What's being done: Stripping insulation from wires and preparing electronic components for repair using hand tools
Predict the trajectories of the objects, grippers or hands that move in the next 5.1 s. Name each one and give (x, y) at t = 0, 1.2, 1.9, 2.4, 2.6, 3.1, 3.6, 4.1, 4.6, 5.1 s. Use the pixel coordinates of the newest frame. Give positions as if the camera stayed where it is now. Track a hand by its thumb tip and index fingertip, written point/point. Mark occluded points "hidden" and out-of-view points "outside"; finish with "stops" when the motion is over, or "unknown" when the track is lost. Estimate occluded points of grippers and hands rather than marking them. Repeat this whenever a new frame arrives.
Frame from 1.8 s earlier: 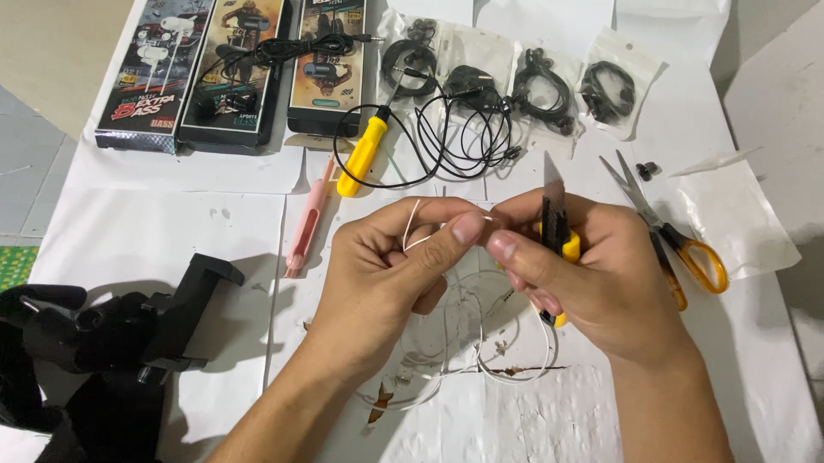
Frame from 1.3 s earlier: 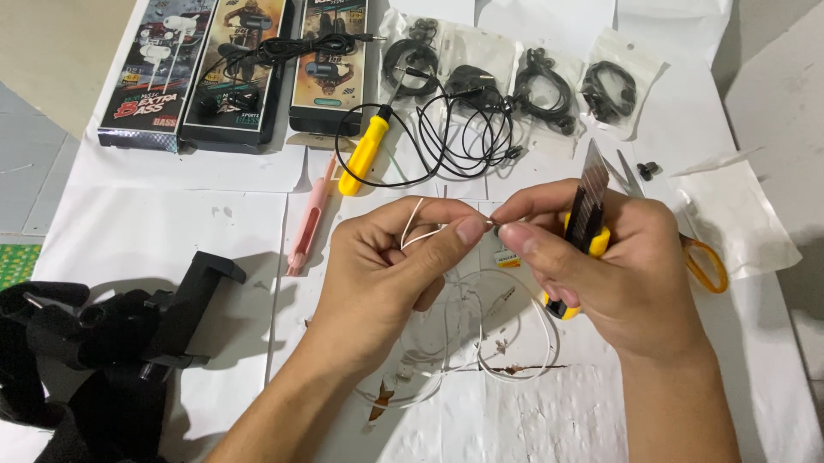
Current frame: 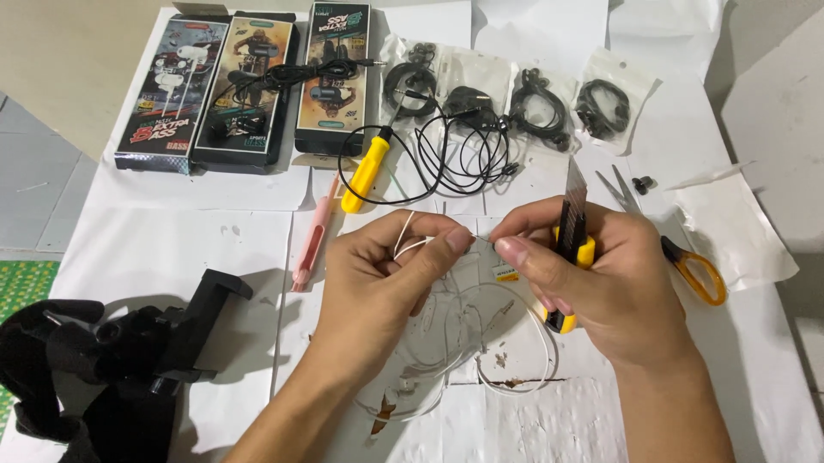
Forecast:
yellow utility knife: (570, 252) (584, 246) (571, 248) (587, 234) (574, 240) (576, 242) (567, 243) (526, 253) (524, 256) (605, 213)
left hand: (461, 236)/(462, 246) (471, 245)/(473, 245) (485, 254)/(483, 263) (455, 231)/(476, 224) (452, 229)/(472, 227) (467, 238)/(480, 240) (476, 248)/(489, 263) (458, 235)/(471, 231) (462, 237)/(477, 230) (437, 227)/(449, 216)
right hand: (507, 247)/(498, 240) (508, 243)/(503, 205) (513, 232)/(507, 236) (532, 215)/(529, 223) (517, 229)/(511, 228) (515, 227)/(495, 195) (502, 230)/(505, 231) (483, 246)/(470, 173) (472, 242)/(456, 197) (562, 187)/(544, 148)

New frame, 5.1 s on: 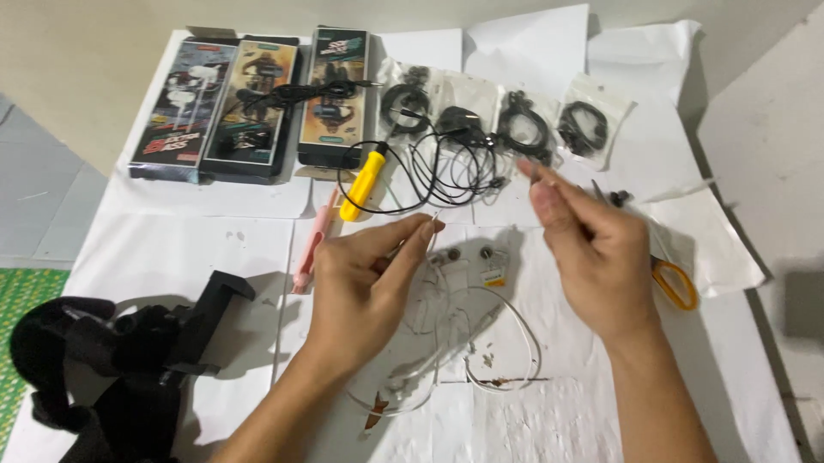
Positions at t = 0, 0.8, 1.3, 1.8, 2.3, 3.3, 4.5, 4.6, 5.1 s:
yellow utility knife: (579, 221) (560, 254) (561, 253) (550, 255) (560, 257) (560, 261) (551, 257) (545, 258) (538, 260)
left hand: (429, 232)/(440, 223) (458, 252)/(471, 258) (455, 252)/(473, 256) (466, 268)/(477, 287) (463, 267)/(474, 287) (464, 262)/(480, 277) (460, 248)/(471, 256) (458, 246)/(471, 249) (455, 241)/(466, 231)
right hand: (541, 198)/(526, 163) (493, 234)/(484, 219) (498, 233)/(499, 235) (491, 236)/(496, 244) (511, 235)/(488, 234) (496, 261)/(504, 265) (488, 243)/(489, 244) (477, 243)/(480, 243) (476, 242)/(475, 238)

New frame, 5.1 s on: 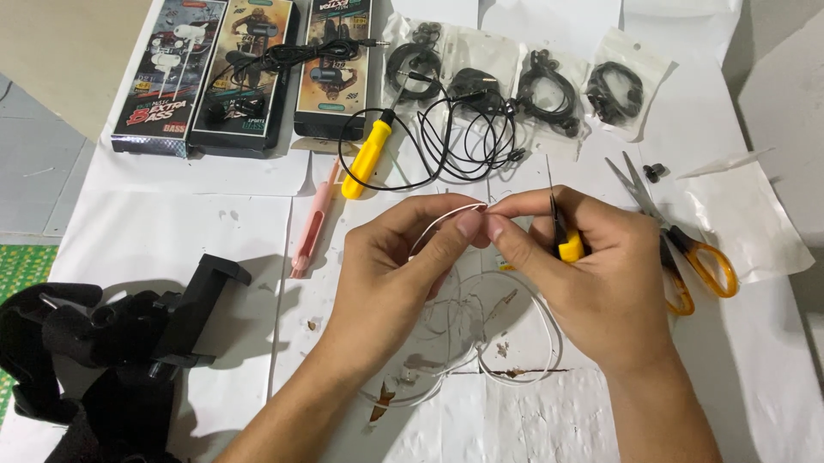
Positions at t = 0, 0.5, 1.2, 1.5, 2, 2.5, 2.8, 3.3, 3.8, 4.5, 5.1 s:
yellow utility knife: (568, 244) (557, 250) (537, 269) (527, 258) (622, 205) (593, 208) (619, 248) stops
left hand: (470, 221)/(482, 210) (467, 215)/(470, 214) (456, 210)/(461, 214) (455, 213)/(459, 209) (439, 198)/(443, 198) (439, 196)/(443, 199) (435, 191)/(441, 195) (431, 189)/(436, 193) (440, 190)/(445, 191) (463, 201)/(468, 201) (449, 192)/(455, 196)
right hand: (494, 222)/(493, 217) (484, 234)/(483, 226) (488, 216)/(482, 207) (475, 224)/(484, 221) (580, 187)/(607, 151) (571, 196)/(588, 162) (465, 227)/(474, 193) (447, 193)/(446, 196) (455, 195)/(451, 205) (488, 195)/(484, 240) (462, 215)/(478, 191)

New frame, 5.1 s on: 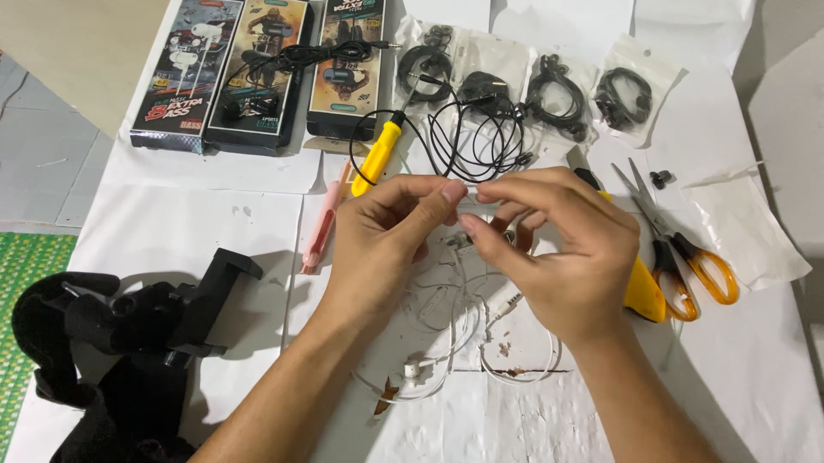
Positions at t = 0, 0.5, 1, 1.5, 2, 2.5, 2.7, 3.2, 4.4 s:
left hand: (454, 190)/(461, 194) (454, 189)/(456, 193) (460, 193)/(461, 198) (466, 196)/(470, 200) (472, 202)/(475, 200) (456, 190)/(460, 198) (459, 194)/(465, 199) (462, 194)/(468, 198) (476, 206)/(482, 201)
right hand: (467, 213)/(483, 190) (475, 202)/(471, 198) (483, 200)/(483, 201) (487, 200)/(486, 208) (489, 202)/(492, 239) (494, 210)/(503, 203) (468, 214)/(475, 202) (477, 203)/(473, 201) (507, 193)/(506, 224)

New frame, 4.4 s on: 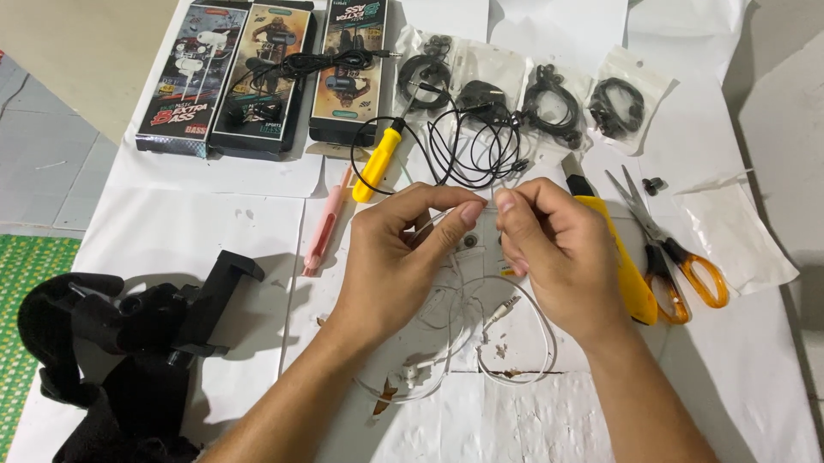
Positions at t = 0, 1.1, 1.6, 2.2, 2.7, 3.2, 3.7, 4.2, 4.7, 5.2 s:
left hand: (474, 210)/(480, 205) (465, 200)/(474, 202) (466, 201)/(471, 197) (467, 206)/(471, 202) (456, 197)/(460, 197) (454, 196)/(455, 196) (468, 203)/(476, 194) (481, 215)/(494, 200) (492, 225)/(493, 214) (459, 201)/(462, 201)
right hand: (504, 198)/(503, 228) (468, 230)/(479, 193) (491, 210)/(487, 211) (503, 189)/(483, 252) (462, 220)/(474, 190) (476, 207)/(492, 192) (499, 203)/(494, 210) (531, 194)/(514, 219) (515, 190)/(520, 244) (479, 221)/(493, 185)

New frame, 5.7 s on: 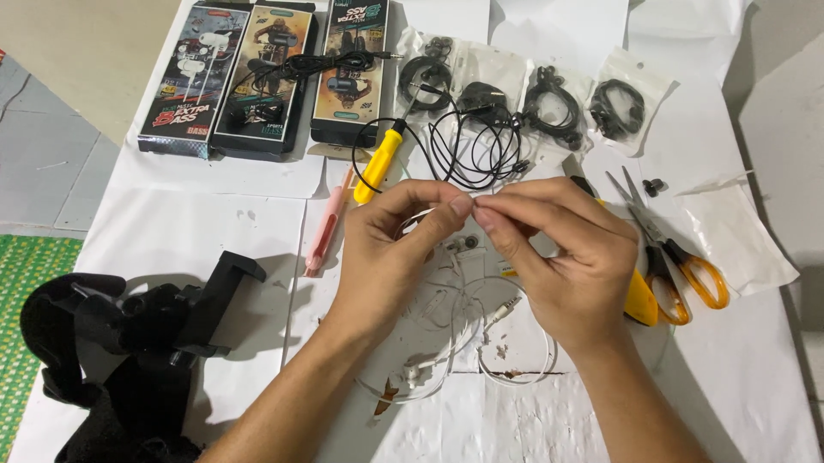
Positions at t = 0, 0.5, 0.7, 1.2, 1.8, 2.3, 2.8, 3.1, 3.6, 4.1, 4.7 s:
left hand: (463, 203)/(465, 205) (469, 217)/(481, 201) (478, 225)/(483, 204) (465, 204)/(469, 204) (459, 202)/(465, 204) (480, 223)/(488, 201) (458, 200)/(464, 198) (456, 201)/(465, 198) (465, 208)/(469, 201) (461, 205)/(483, 197) (493, 230)/(496, 220)
right hand: (483, 211)/(482, 197) (505, 212)/(494, 226) (503, 215)/(497, 234) (520, 198)/(487, 210) (477, 216)/(479, 209) (497, 220)/(487, 233) (499, 209)/(476, 210) (469, 220)/(480, 200) (483, 211)/(485, 215) (507, 210)/(498, 214) (514, 211)/(505, 235)

